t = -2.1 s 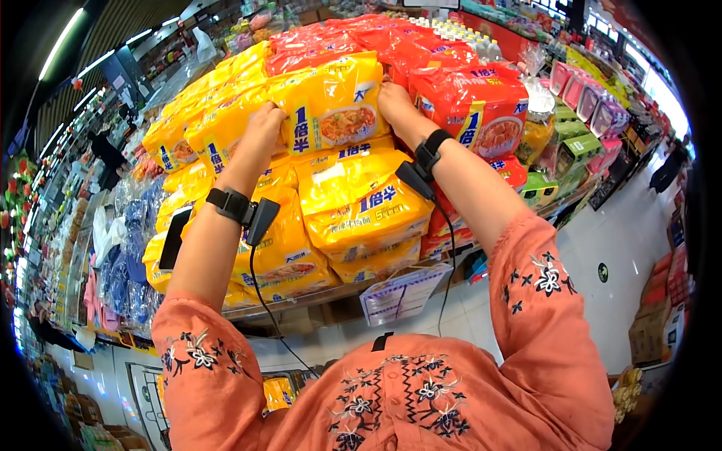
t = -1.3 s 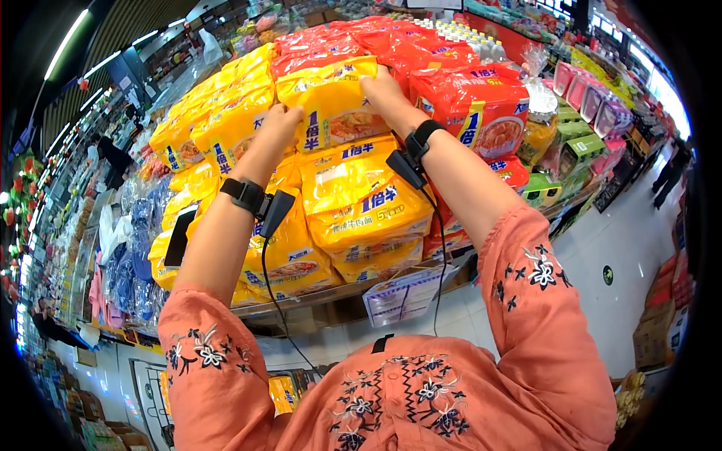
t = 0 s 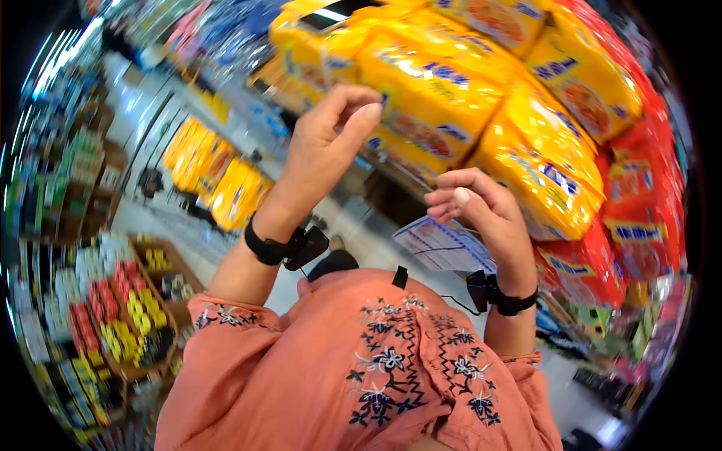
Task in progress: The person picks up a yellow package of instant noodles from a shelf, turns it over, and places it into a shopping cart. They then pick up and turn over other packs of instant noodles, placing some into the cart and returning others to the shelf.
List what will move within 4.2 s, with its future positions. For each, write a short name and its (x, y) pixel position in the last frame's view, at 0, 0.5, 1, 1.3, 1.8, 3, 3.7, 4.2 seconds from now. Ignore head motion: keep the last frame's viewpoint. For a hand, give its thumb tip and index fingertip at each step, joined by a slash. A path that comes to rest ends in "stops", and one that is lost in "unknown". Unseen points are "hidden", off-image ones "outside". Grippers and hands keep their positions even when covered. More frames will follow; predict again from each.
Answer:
yellow instant noodle multipack: (205, 161) (205, 161) (205, 161) (206, 161) (213, 167) (228, 177) (234, 187) (240, 189)
left hand: (373, 111)/(378, 103) (217, 201)/(223, 207) (171, 175)/(171, 179) (168, 167)/(176, 168) (176, 174)/(179, 177) (210, 188)/(220, 189) (186, 171)/(199, 174) (203, 175)/(212, 177)
right hand: (460, 191)/(441, 183) (325, 178)/(322, 183) (262, 166)/(265, 174) (242, 169)/(245, 177) (231, 171)/(234, 180) (214, 169)/(229, 175) (222, 175)/(234, 179) (232, 174)/(241, 179)

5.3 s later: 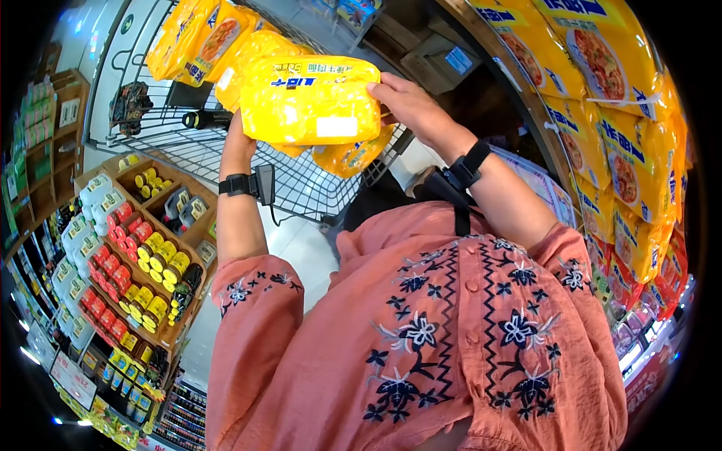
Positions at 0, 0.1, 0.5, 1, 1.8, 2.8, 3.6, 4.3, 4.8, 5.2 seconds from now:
yellow instant noodle multipack: (310, 100) (311, 101) (319, 102) (332, 96) (462, 171) (527, 284) (598, 286) (589, 290) (584, 285) (584, 283)
left hand: (253, 97)/(262, 92) (253, 96)/(263, 93) (255, 96)/(268, 92) (267, 92)/(275, 90) (377, 147)/(377, 133) (509, 303)/(535, 255) (571, 318)/(582, 278) unknown
right hand: (369, 84)/(361, 89) (370, 84)/(361, 88) (380, 79)/(371, 89) (419, 62)/(400, 78) (571, 158)/(533, 157) (624, 255)/(603, 233) (610, 298)/(608, 263) (598, 304)/(594, 277) (599, 302)/(592, 274) (601, 299)/(593, 274)

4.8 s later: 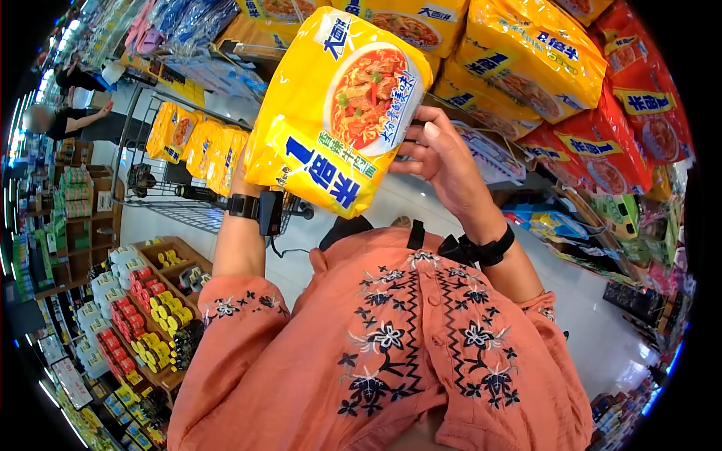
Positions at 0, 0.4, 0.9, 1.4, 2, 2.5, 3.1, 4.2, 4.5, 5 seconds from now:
yellow instant noodle multipack: (336, 113) (339, 112) (348, 117) (355, 119) (363, 107) (362, 94) (359, 100) (323, 87) (263, 99) (260, 105)
right hand: (432, 122)/(404, 114) (432, 118)/(407, 113) (428, 119)/(406, 112) (429, 117)/(406, 112) (446, 105)/(401, 105) (455, 76)/(407, 69) (446, 80)/(399, 76) (412, 127)/(378, 82) (362, 198)/(359, 107) (359, 227)/(358, 153)

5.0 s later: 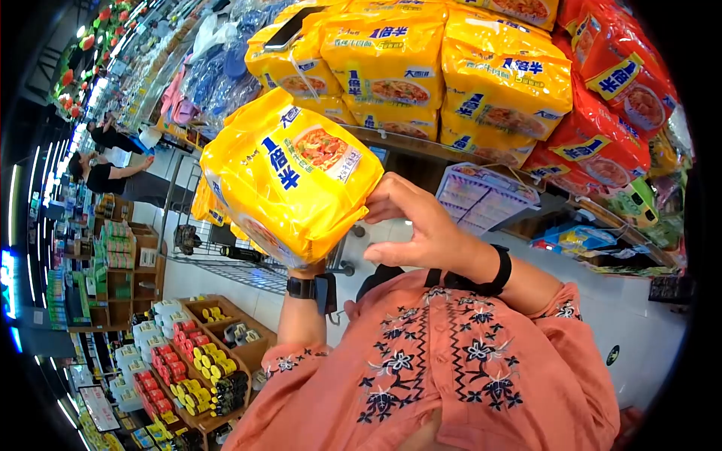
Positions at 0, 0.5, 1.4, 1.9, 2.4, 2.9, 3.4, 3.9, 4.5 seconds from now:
yellow instant noodle multipack: (290, 175) (300, 174) (441, 16) outside (512, 9) stops
left hand: (282, 192)/(308, 171) (290, 186)/(315, 166) (336, 5)/outside outside outside (491, 16)/outside (490, 24)/outside (475, 32)/(455, 4) (479, 42)/(461, 5)
right hand: (367, 257)/(361, 203) (380, 258)/(370, 203) (590, 72)/(534, 39) (572, 40)/(559, 39) (570, 57)/(578, 50) (579, 70)/(589, 57) (578, 71)/(582, 54) (575, 80)/(576, 65) (572, 83)/(585, 65)

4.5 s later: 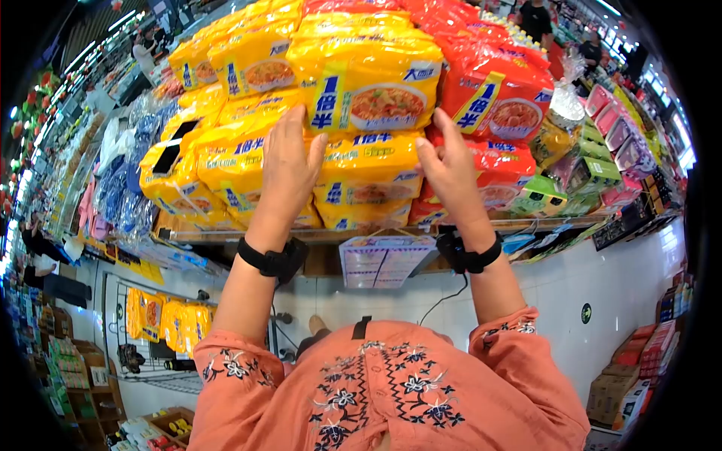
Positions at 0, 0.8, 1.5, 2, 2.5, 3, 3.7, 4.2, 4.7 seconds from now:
yellow instant noodle multipack: (144, 315) (144, 315) (144, 315) (144, 315) (148, 308) (146, 311) (116, 303) (134, 292) (153, 267)
left hand: (323, 139)/(301, 108) (289, 172)/(277, 161) (204, 305)/(214, 316) (141, 328)/(149, 333) (136, 312)/(135, 315) (133, 313)/(132, 313) (107, 310)/(105, 308) (95, 298)/(95, 297) (106, 276)/(102, 262)
right hand: (421, 143)/(436, 114) (434, 144)/(430, 126) (237, 262)/(237, 262) (193, 272)/(197, 275) (194, 277)/(193, 276) (191, 273)/(194, 274) (172, 283)/(176, 284) (164, 262)/(162, 280) (196, 244)/(180, 258)

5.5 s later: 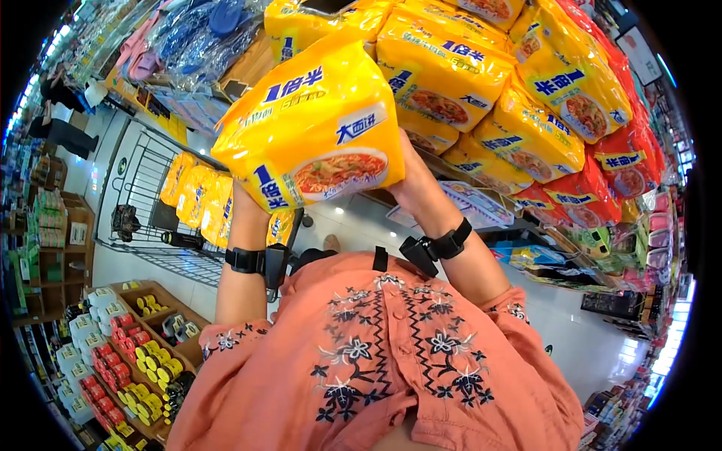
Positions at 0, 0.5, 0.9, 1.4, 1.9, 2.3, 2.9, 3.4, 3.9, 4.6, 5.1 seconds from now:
yellow instant noodle multipack: (312, 126) (270, 130) (254, 128) (240, 118) (228, 111) (218, 105) (160, 115) (157, 117) (164, 112) (170, 60) outside
left hand: (243, 147)/(264, 130) (205, 152)/(229, 141) (193, 150)/(213, 140) (173, 132)/(202, 123) (159, 137)/(193, 123) (160, 142)/(187, 123) unknown
right hand: (397, 120)/(361, 118) (332, 110)/(314, 111) (308, 105)/(293, 108) (283, 96)/(278, 95) (280, 73)/(271, 88) (263, 81)/(261, 83) (195, 147)/(196, 100) (194, 145)/(192, 102) (201, 131)/(202, 91) (192, 83)/(229, 25) outside

